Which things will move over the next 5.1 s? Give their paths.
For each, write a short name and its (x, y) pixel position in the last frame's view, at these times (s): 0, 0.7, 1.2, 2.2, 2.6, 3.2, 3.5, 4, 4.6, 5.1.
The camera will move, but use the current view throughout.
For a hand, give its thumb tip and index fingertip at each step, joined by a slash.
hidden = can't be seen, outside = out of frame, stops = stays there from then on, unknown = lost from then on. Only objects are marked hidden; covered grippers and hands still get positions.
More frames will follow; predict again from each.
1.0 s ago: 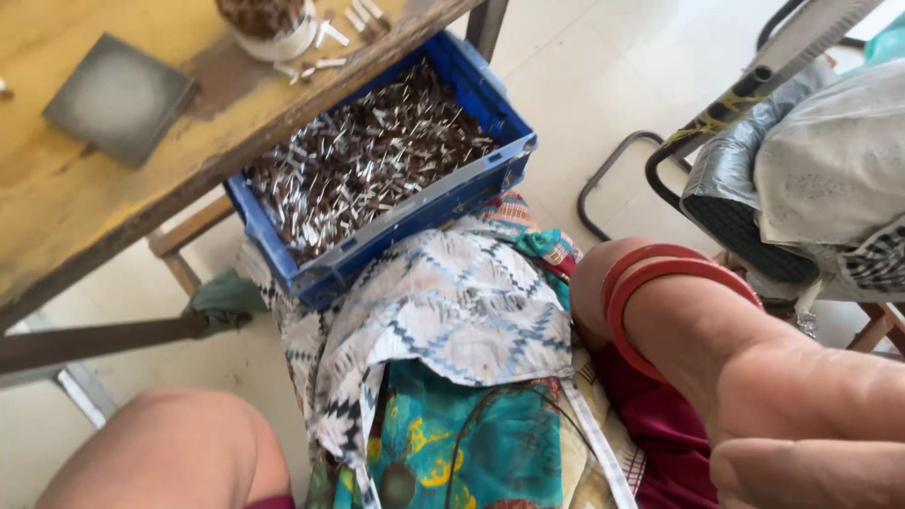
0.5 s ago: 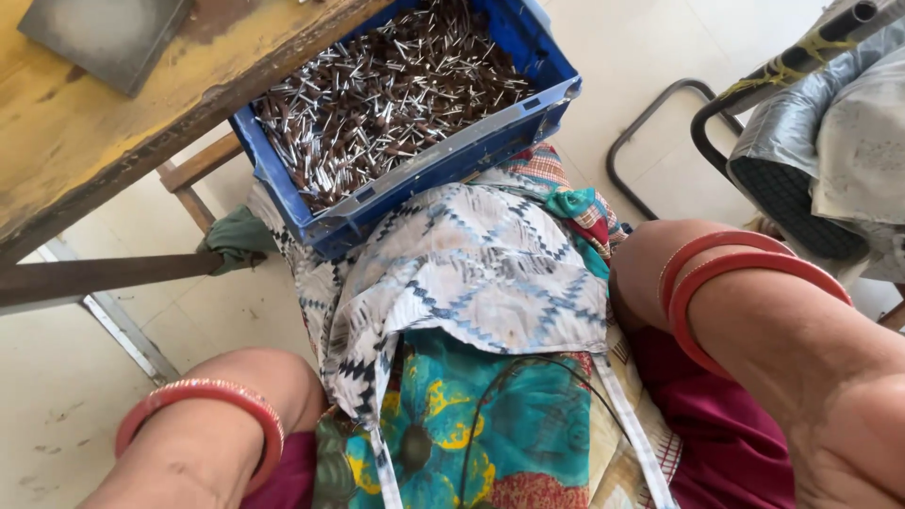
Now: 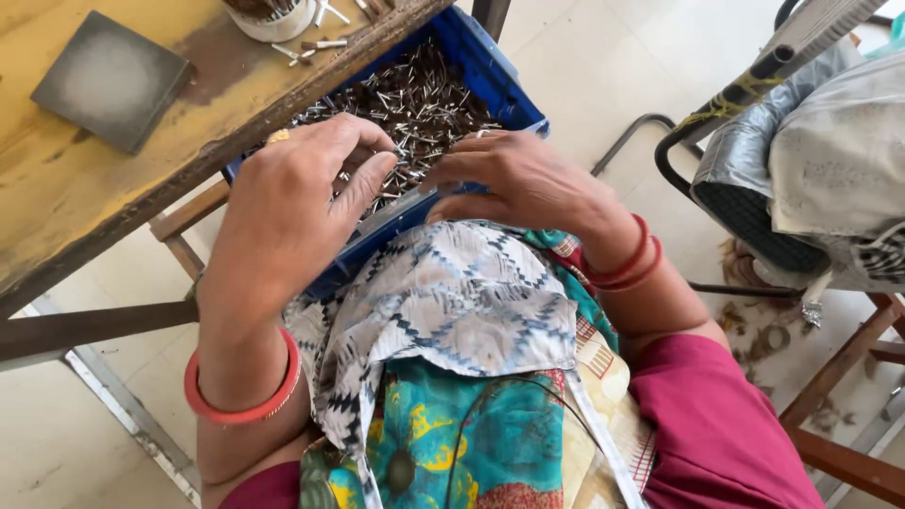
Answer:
blue plastic crate: (393, 141) (372, 186) (371, 186) (389, 177) stops
left hand: (392, 162)/(379, 146) (373, 190)/(322, 185) (387, 222)/(371, 176) (418, 196)/(406, 156) (388, 151)/(396, 157) (377, 140)/(404, 156) (420, 177)/(396, 146) (389, 125)/(415, 137) (396, 143)/(403, 146) (407, 179)/(389, 129)
right hand: (436, 224)/(423, 189) (439, 246)/(441, 240) (439, 247)/(434, 238) (403, 180)/(394, 148) (395, 178)/(395, 166) (404, 174)/(400, 162) (407, 169)/(402, 135) (405, 170)/(398, 157) (408, 146)/(396, 132) (391, 161)/(377, 150)

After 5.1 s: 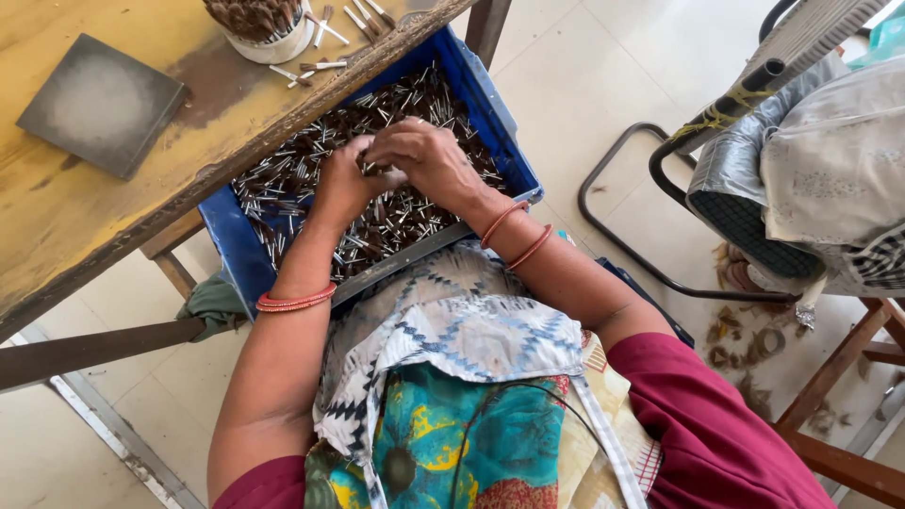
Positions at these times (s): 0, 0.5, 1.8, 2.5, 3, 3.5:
left hand: (400, 179)/(380, 129) (396, 164)/(404, 148) (364, 127)/(388, 132) (371, 131)/(385, 132) (390, 163)/(386, 147) (399, 170)/(401, 145)
right hand: (383, 163)/(369, 151) (371, 209)/(349, 125) (374, 195)/(369, 163) (382, 187)/(374, 146) (392, 169)/(376, 152) (371, 209)/(349, 128)

